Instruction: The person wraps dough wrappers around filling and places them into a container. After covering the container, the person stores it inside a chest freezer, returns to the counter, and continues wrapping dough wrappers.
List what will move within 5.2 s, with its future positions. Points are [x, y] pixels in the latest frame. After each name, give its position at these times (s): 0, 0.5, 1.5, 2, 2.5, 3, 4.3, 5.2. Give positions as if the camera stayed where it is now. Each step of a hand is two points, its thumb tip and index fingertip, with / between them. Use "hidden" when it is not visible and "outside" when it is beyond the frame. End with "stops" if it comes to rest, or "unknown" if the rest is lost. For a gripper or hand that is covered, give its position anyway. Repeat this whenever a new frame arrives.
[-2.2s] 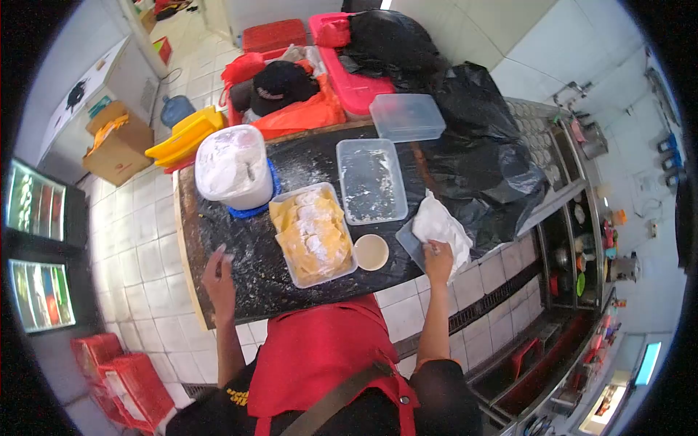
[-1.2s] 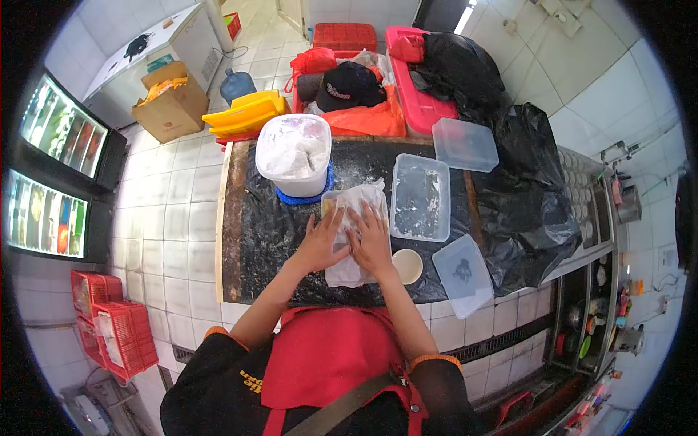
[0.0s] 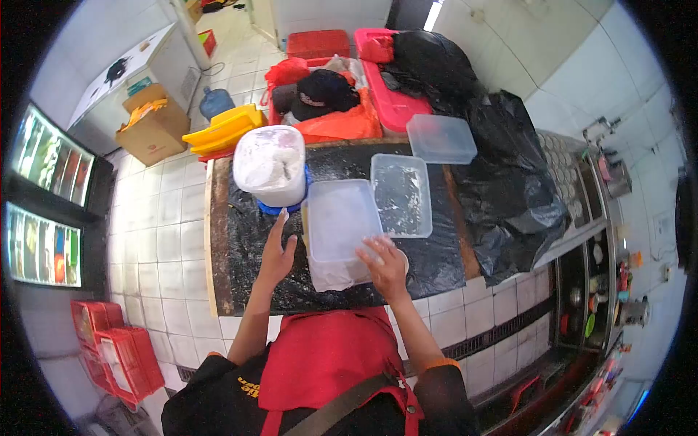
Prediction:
clear container of floured yellow wrappers: [340, 240] [340, 240] [335, 245] [310, 260] [302, 268] [293, 282] [120, 364] [56, 293]
white cloth: [341, 242] [341, 242] [336, 245] [311, 259] [303, 267] [297, 276] hidden hidden
translucent rectangular lid: [345, 221] [329, 237] [318, 243] [296, 267] [279, 284] [260, 320] [86, 388] hidden
left hand: [299, 241]/[284, 212] [310, 250]/[290, 227] [311, 250]/[296, 230] [283, 259]/[271, 237] [281, 280]/[254, 269] [256, 310]/[229, 303] [115, 382]/[108, 373] [54, 297]/[50, 291]
right hand: [369, 258]/[360, 249] [366, 282]/[358, 273] [338, 210]/[334, 192] [311, 229]/[320, 205] [309, 227]/[316, 210] [309, 233]/[317, 230] [114, 355]/[104, 349] [53, 291]/[49, 287]

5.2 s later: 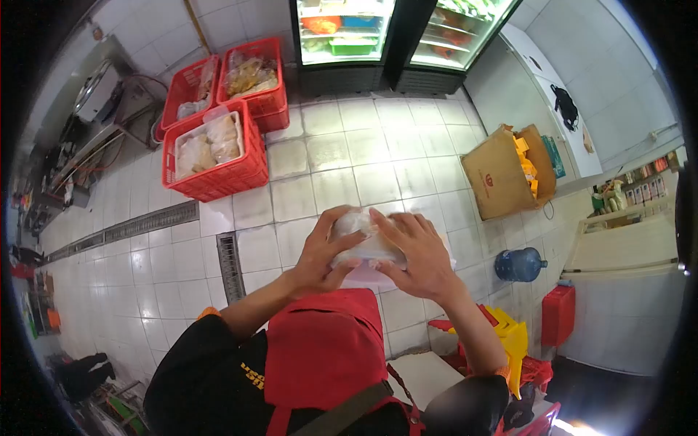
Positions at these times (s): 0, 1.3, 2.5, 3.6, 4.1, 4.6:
clear container of floured yellow wrappers: [363, 246] [493, 52] [539, 72] [570, 93] [546, 74] [526, 79]
white cloth: hidden hidden [536, 72] [570, 96] [545, 75] [525, 80]
translucent rectangular lid: [368, 271] [492, 55] [537, 70] [570, 93] [546, 73] [527, 78]
white chest freezer lid with rust patches: [531, 63] [531, 63] [521, 57] [538, 48] [572, 67] [568, 72]
left hand: [357, 256]/[368, 230] [506, 40]/[499, 31] [498, 32]/[492, 35] [539, 14]/[531, 8] [554, 12]/[550, 6] [495, 28]/[492, 25]
right hand: [376, 261]/[376, 216] [506, 40]/[504, 38] [555, 77]/[553, 83] [578, 89]/[574, 98] [557, 74]/[551, 77] [534, 78]/[527, 81]

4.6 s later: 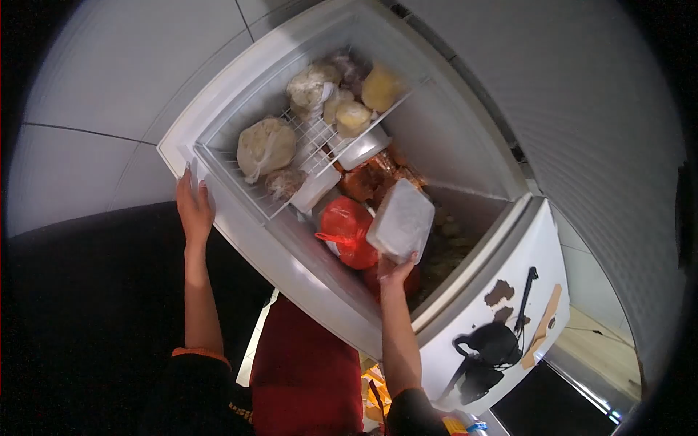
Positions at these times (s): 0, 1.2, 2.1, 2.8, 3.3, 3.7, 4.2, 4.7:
clear container of floured yellow wrappers: [401, 221] [401, 198] [401, 198] [401, 198] [401, 198] [401, 198] hidden hidden
white cloth: [401, 221] [399, 201] hidden hidden hidden hidden hidden hidden
translucent rectangular lid: [404, 221] [402, 198] [402, 198] [402, 198] [402, 198] [402, 198] hidden hidden
white chest freezer lid with rust patches: [567, 131] [567, 131] [567, 131] [567, 131] [532, 37] [533, 32] [399, 148] [371, 154]
clear container of yellow wrappers: [316, 190] [314, 185] [385, 172] [508, 417] [466, 430] outside outside outside
frosted rectangular lid: [316, 189] [314, 184] [385, 171] [510, 419] [467, 431] outside outside outside
left hand: [201, 184]/[189, 169] [210, 183]/[194, 167] [213, 182]/[194, 167] [185, 148]/[121, 120] unknown
right hand: [421, 250]/[404, 242] [326, 183]/[333, 186] [402, 185]/[412, 185] [496, 414]/[496, 388] [454, 434]/[460, 413] outside outside outside

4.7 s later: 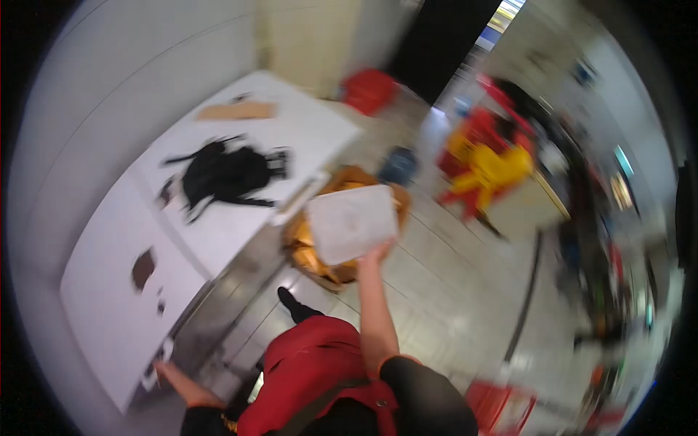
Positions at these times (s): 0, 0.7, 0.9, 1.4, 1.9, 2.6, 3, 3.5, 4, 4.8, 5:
white chest freezer lid with rust patches: [129, 286] hidden hidden hidden hidden hidden hidden hidden [576, 151] stops
clear container of yellow wrappers: [352, 225] [492, 296] [507, 320] [526, 375] [553, 353] [579, 297] [583, 273] [587, 219] [570, 169] [543, 150] [547, 150]
frosted rectangular lid: [352, 223] [492, 296] [508, 320] [526, 375] [553, 353] [579, 297] [583, 272] [587, 219] [570, 169] [543, 150] [547, 150]
empty clear container with flour residue: hidden hidden hidden hidden [552, 152] [552, 152] [552, 152] [552, 152] [550, 151] [564, 172] [560, 174]
left hand: [166, 332]/[156, 348] [308, 278]/[295, 269] [365, 284]/[357, 275] [452, 249]/[446, 247] [521, 241]/[520, 241] [547, 232]/[545, 232] [584, 213]/[582, 212] [571, 179]/[569, 180] [553, 158]/[549, 152] [571, 181]/[568, 176] [567, 183]/[566, 179]
right hand: [395, 232]/[381, 220] [516, 323]/[507, 318] [524, 343]/[521, 342] [541, 393]/[540, 389] [570, 361]/[564, 364] [590, 304]/[587, 303] [593, 270]/[588, 271] [596, 219]/[592, 219] [579, 169]/[574, 169] [542, 139]/[538, 141] [547, 140]/[542, 140]

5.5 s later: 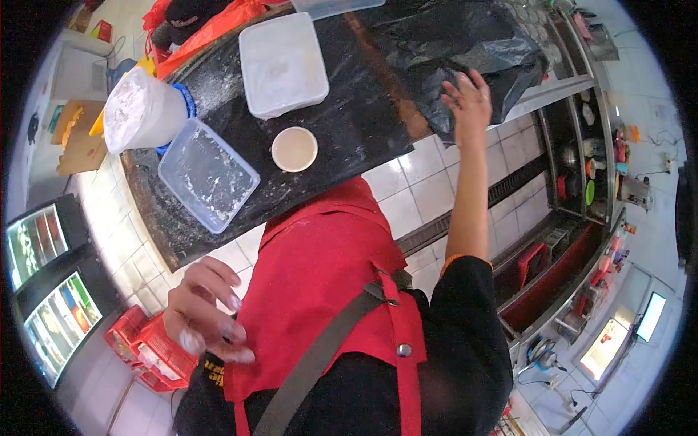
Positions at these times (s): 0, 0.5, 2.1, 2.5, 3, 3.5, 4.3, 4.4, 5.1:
clear container of yellow wrappers: [284, 65] [284, 65] [284, 65] [284, 65] [284, 65] [271, 61] [234, 66] stops
frosted rectangular lid: [284, 63] [284, 63] [284, 63] [284, 63] [284, 63] [276, 60] [286, 60] [285, 60] [254, 41]
empty clear container with flour residue: [208, 174] [208, 174] [208, 174] [208, 174] [211, 167] [224, 147] stops
left hand: [254, 341]/[206, 326] [235, 366]/[260, 373] [380, 275]/[422, 250] [224, 212]/[220, 199] [205, 218]/[180, 206] [206, 194]/[179, 179] [197, 206]/[175, 184] [196, 210]/[172, 189] [180, 218]/[162, 202]
right hand: [462, 80]/[470, 73] [496, 131]/[502, 125] outside outside outside [270, 95]/[272, 64] [272, 38]/[283, 13] [272, 40]/[282, 17] [245, 6]/outside

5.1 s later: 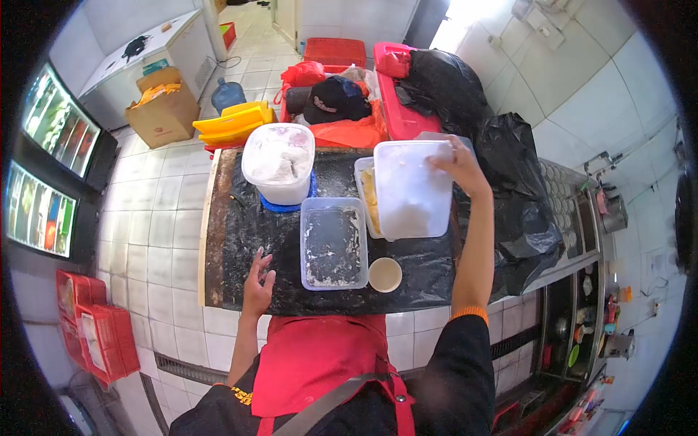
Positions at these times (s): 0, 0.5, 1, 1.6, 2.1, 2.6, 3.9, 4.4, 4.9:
clear container of yellow wrappers: [382, 197] [382, 197] [382, 197] [390, 211] stops
frosted rectangular lid: [413, 189] [442, 275] [439, 301] hidden hidden hidden hidden hidden hidden
white cloth: [416, 192] [465, 254] [444, 275] stops
bunch of yellow dough wrappers: hidden [391, 208] [391, 208] [390, 224] [387, 220] [387, 219] [287, 254] [293, 250] [301, 249]
left hand: [272, 274]/[261, 249] [272, 248]/[267, 224] [277, 248]/[275, 226] [300, 275]/[292, 247] [281, 264]/[272, 238] [273, 265]/[265, 241] [268, 245]/[279, 226] [275, 238]/[289, 221] [282, 242]/[302, 217]
right hand: [430, 167]/[435, 147] [445, 308]/[444, 296] [462, 254]/[468, 246] [418, 227]/[422, 213] [381, 238]/[384, 232] [386, 234]/[385, 225] [383, 193]/[395, 182] [393, 232]/[395, 225] [399, 219]/[401, 211]

